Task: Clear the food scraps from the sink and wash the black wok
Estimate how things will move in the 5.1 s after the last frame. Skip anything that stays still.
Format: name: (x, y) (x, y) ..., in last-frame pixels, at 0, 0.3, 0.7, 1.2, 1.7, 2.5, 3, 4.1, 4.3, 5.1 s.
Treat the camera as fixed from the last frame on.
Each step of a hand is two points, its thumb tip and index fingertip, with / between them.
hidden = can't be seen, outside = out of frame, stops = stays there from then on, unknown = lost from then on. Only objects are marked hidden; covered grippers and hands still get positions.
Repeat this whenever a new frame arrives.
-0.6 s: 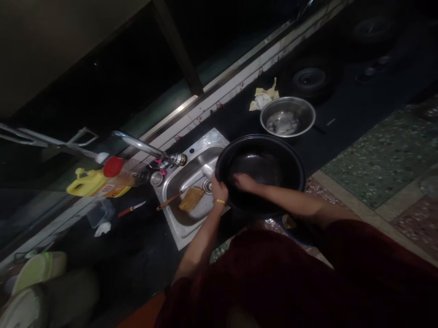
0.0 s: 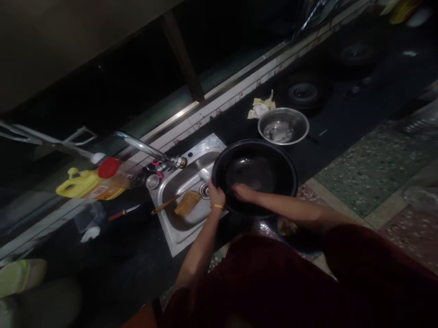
black wok: (255, 178) (257, 177) (257, 179) (254, 179) (250, 180) (238, 177) (236, 185) (230, 188) stops
steel wool scrubber: (231, 190) (232, 162) (230, 177) (235, 177) (243, 177) (268, 167) (268, 192) (245, 165) (238, 160) (238, 159)
left hand: (219, 188)/(211, 175) (221, 186)/(213, 173) (222, 186)/(214, 172) (218, 183)/(211, 169) (254, 190)/(256, 183) (267, 173)/(272, 171) (264, 186)/(269, 185) (249, 175)/(253, 172) (240, 168)/(242, 168) (239, 166)/(241, 164)
right hand: (236, 188)/(233, 188) (241, 166)/(238, 163) (243, 176)/(239, 173) (241, 178)/(236, 173) (292, 175)/(289, 171) (280, 178)/(280, 167) (277, 181)/(276, 170) (267, 180)/(268, 170) (263, 184)/(265, 171) (263, 184)/(265, 171)

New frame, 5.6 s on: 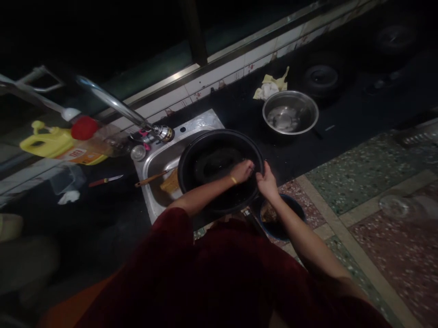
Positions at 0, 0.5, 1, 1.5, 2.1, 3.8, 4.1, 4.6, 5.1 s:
black wok: (221, 171) (223, 169) (222, 168) (221, 165) (218, 165) (225, 153) (224, 154) (229, 162) (228, 162)
steel wool scrubber: (249, 168) (236, 194) (246, 164) (233, 193) (246, 168) (212, 170) (204, 161) (212, 165) (209, 148)
left hand: (249, 163)/(253, 162) (233, 191)/(235, 193) (242, 172)/(246, 172) (240, 189)/(242, 191) (243, 169)/(246, 169) (214, 183)/(219, 176) (208, 176)/(211, 169) (215, 177)/(217, 170) (209, 164)/(214, 155)
right hand: (255, 173)/(261, 160) (259, 170)/(263, 158) (258, 168)/(262, 157) (257, 166)/(261, 154) (254, 166)/(259, 154) (233, 202)/(238, 212) (228, 203)/(229, 214) (224, 206)/(227, 218) (221, 208)/(225, 218)

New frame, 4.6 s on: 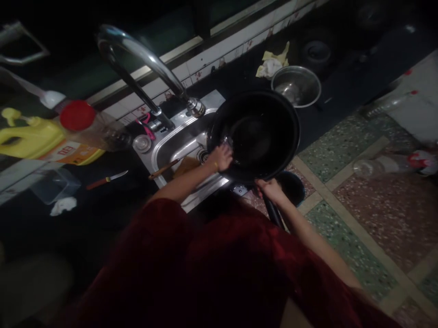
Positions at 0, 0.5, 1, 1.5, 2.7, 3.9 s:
black wok: (255, 136) (253, 136) (241, 153) (242, 156) (244, 155) (246, 155)
steel wool scrubber: (227, 146) (223, 128) (240, 117) (235, 129) (246, 131) (263, 134)
left hand: (233, 157)/(232, 151) (225, 144)/(227, 136) (232, 133)/(238, 124) (228, 145)/(230, 134) (246, 153)/(246, 139) (264, 152)/(262, 139)
right hand: (253, 179)/(260, 189) (251, 181)/(258, 189) (248, 188)/(257, 198) (248, 189)/(255, 197) (252, 190)/(258, 195) (255, 186)/(261, 192)

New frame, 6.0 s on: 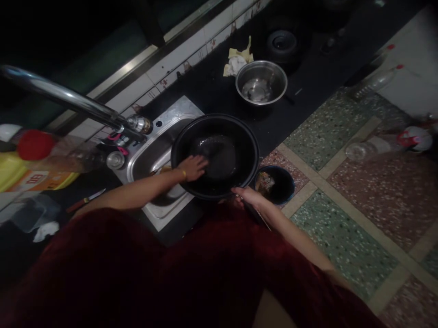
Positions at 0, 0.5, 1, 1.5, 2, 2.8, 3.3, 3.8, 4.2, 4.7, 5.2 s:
black wok: (216, 157) (215, 158) (215, 158) (215, 159) (213, 156) (192, 152) (191, 155) (188, 161) (187, 163) (182, 161) (191, 138)
steel wool scrubber: (204, 161) (200, 144) (218, 137) (228, 145) (199, 147) (199, 147) (199, 147) (192, 148) (234, 143) (218, 127) (202, 137)
left hand: (207, 169)/(209, 161) (209, 159)/(209, 150) (224, 155)/(223, 145) (228, 161)/(226, 151) (177, 142)/(180, 142) (172, 119)/(176, 132) (177, 127)/(180, 130) (181, 156)/(183, 153) (220, 151)/(221, 145) (202, 137)/(203, 131) (179, 148)/(185, 147)
right hand: (228, 189)/(235, 196) (229, 190)/(234, 196) (228, 190)/(234, 195) (230, 190)/(238, 192) (225, 187)/(233, 188) (207, 183)/(213, 183) (207, 186)/(212, 187) (206, 189)/(210, 190) (206, 190)/(210, 191) (204, 189)/(207, 191) (214, 169)/(217, 155)

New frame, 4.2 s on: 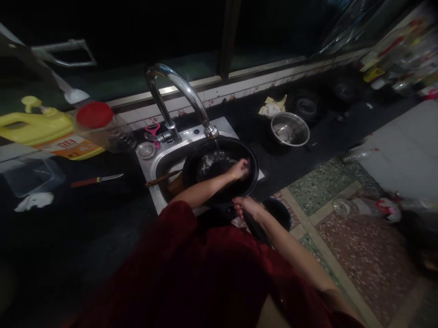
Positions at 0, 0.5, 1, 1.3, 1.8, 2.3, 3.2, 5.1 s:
black wok: (220, 171) (217, 168) (228, 150) (234, 146) (229, 152) (224, 159) (217, 164) (223, 150)
steel wool scrubber: (246, 167) (235, 148) (218, 153) (231, 153) (229, 145) (224, 148) (216, 152) hidden
left hand: (245, 169)/(246, 165) (233, 153)/(235, 148) (206, 156)/(210, 156) (221, 160)/(224, 157) (218, 154)/(225, 150) unknown
right hand: (231, 201)/(237, 203) (230, 200)/(235, 202) (243, 184)/(246, 172) (248, 181)/(255, 169) unknown

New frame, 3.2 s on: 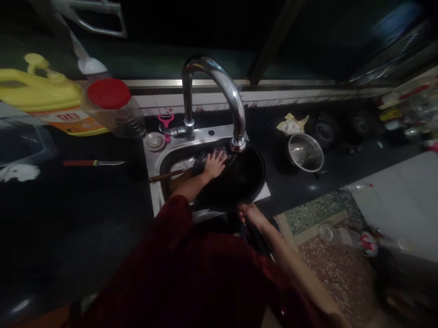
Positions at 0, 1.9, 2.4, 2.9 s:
black wok: (229, 174) (237, 160) (223, 168) (223, 167)
left hand: (225, 167)/(226, 157) (244, 167)/(244, 158) unknown
right hand: (237, 206)/(241, 213) (249, 195)/(258, 181) (249, 192)/(250, 174) (253, 187)/(253, 171)

